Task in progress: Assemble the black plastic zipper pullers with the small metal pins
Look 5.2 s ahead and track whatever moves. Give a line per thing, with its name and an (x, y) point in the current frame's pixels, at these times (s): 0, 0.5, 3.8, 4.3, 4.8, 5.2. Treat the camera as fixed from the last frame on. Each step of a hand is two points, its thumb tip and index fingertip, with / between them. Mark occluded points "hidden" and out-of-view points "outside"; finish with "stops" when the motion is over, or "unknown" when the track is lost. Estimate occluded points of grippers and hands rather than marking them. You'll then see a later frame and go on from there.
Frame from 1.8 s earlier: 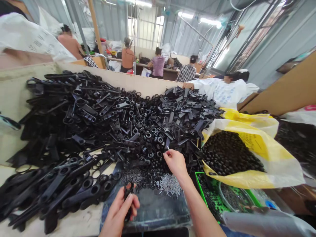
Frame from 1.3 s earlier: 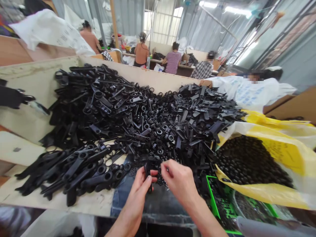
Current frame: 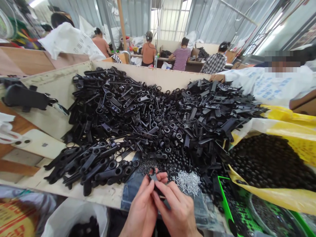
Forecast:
black plastic puller body with ring end: (154, 183) (151, 185) (141, 184) (139, 213) (146, 204) (145, 199)
left hand: (155, 179)/(158, 173) (154, 181)/(154, 178) (144, 191)/(150, 181) (146, 221)/(148, 186) (154, 203)/(158, 191) (151, 205)/(152, 175)
right hand: (158, 191)/(154, 184) (158, 193)/(153, 188) (135, 187)/(132, 177) (136, 218)/(134, 209) unknown

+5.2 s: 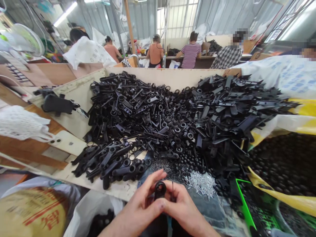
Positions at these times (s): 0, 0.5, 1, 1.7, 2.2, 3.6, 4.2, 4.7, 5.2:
black plastic puller body with ring end: (159, 194) (161, 187) (163, 189) (169, 211) (163, 188) hidden hidden hidden hidden
black plastic puller body with ring end: hidden hidden hidden hidden hidden (161, 198) (153, 196) (150, 200) (149, 197)
thin metal pin: (173, 188) (174, 180) hidden hidden (175, 181) hidden (179, 167) (168, 179) (183, 135)
left hand: (165, 201)/(165, 173) (164, 196)/(170, 192) (162, 197)/(166, 181) (169, 221)/(171, 193) (166, 197)/(165, 173) (165, 185)/(166, 180) (161, 183)/(162, 181) (156, 189)/(158, 185) (156, 186)/(158, 181)
right hand: (154, 199)/(156, 200) (157, 192)/(161, 189) (157, 189)/(154, 184) (165, 219)/(163, 197) (157, 188)/(157, 192) (165, 201)/(156, 201) (179, 167)/(177, 168) (167, 179)/(164, 183) (179, 140)/(177, 141)

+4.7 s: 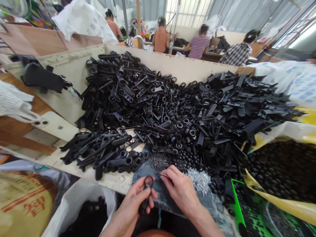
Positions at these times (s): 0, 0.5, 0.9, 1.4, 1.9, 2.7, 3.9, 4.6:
black plastic puller body with ring end: (145, 196) (145, 193) (146, 192) (154, 194) (168, 178) (162, 194) (151, 200) (138, 188)
small black plastic ring insert: hidden hidden (172, 135) (162, 184) (174, 168) (168, 188) (154, 191) hidden
thin metal pin: (164, 175) (184, 132) (186, 140) (188, 151) (191, 165) hidden (167, 181) (163, 177)
left hand: (153, 185)/(154, 180) (154, 182)/(154, 177) (155, 180)/(156, 177) (158, 185)/(161, 177) (173, 173)/(172, 167) (171, 194)/(173, 182) (161, 202)/(160, 194) (150, 187)/(147, 187)
right hand: (163, 175)/(159, 178) (180, 136)/(178, 137) (174, 140)/(173, 139) (167, 183)/(163, 184) (179, 165)/(176, 164) (179, 191)/(169, 189) (159, 187)/(152, 185) (169, 196)/(163, 190)

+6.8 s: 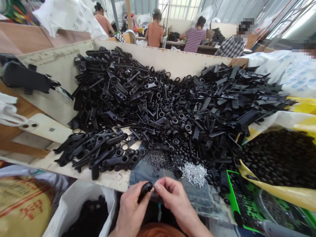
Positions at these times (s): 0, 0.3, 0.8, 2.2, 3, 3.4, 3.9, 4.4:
black plastic puller body with ring end: (144, 192) (142, 189) (135, 185) (140, 186) (148, 194) (150, 193) (152, 191) (149, 191)
thin metal pin: (164, 175) (165, 180) (163, 175) (166, 177) hidden hidden hidden (155, 197)
left hand: (150, 189)/(152, 189) (152, 185)/(150, 198) (147, 182)/(147, 188) (153, 181)/(151, 189) (160, 187)/(155, 195) (158, 208)/(161, 189) (154, 207)/(155, 182) (155, 189)/(158, 193)
right hand: (154, 182)/(156, 192) (153, 185)/(154, 191) (155, 176)/(152, 175) (155, 182)/(154, 189) (161, 189)/(159, 189) (162, 188)/(159, 187) (157, 187)/(157, 198) (159, 194)/(150, 190)

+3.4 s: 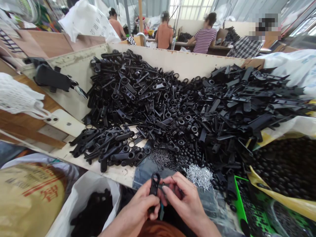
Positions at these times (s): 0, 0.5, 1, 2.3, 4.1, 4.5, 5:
black plastic puller body with ring end: (154, 188) (155, 188) (152, 187) (152, 185) (157, 178) (157, 178) (151, 169)
thin metal pin: hidden hidden (158, 193) (156, 186) (206, 127) hidden hidden
flat black plastic cover plate: hidden hidden hidden hidden hidden (188, 153) (161, 171)
left hand: (161, 203)/(165, 186) (157, 202)/(159, 180) (159, 186)/(161, 190) (156, 182)/(157, 189) (166, 173)/(166, 168) (160, 172)/(166, 165) (156, 167)/(152, 159)
right hand: (166, 186)/(163, 184) (161, 184)/(160, 194) (163, 190)/(154, 186) (166, 195)/(160, 197) (203, 134)/(204, 133) (188, 149)/(188, 141) (167, 170)/(166, 173)

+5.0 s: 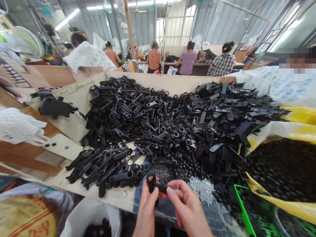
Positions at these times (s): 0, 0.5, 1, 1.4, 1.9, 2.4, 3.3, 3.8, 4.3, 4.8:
black plastic puller body with ring end: (152, 188) (152, 186) (155, 187) (156, 192) (160, 204) (152, 207) (109, 174) (110, 166) (109, 169) hidden
flat black plastic cover plate: (162, 188) (160, 193) (159, 190) (157, 194) hidden hidden hidden hidden hidden hidden
black plastic puller body with ring end: hidden hidden hidden hidden hidden hidden hidden hidden (125, 148) (144, 166)
left hand: (157, 184)/(152, 176) (156, 185)/(149, 175) (161, 189)/(154, 178) (161, 191)/(165, 186) (163, 210)/(167, 201) (155, 214)/(162, 199) (112, 181)/(112, 180) (108, 172)/(110, 167) (112, 170)/(115, 165) (127, 176)/(137, 183)
right hand: (167, 187)/(167, 191) (167, 195)/(162, 202) (167, 194)/(167, 201) (167, 188)/(172, 193) (157, 200)/(162, 204) (146, 213)/(145, 203) (139, 173)/(138, 163) (140, 143)/(142, 139) (124, 146)/(126, 141) (145, 163)/(140, 162)

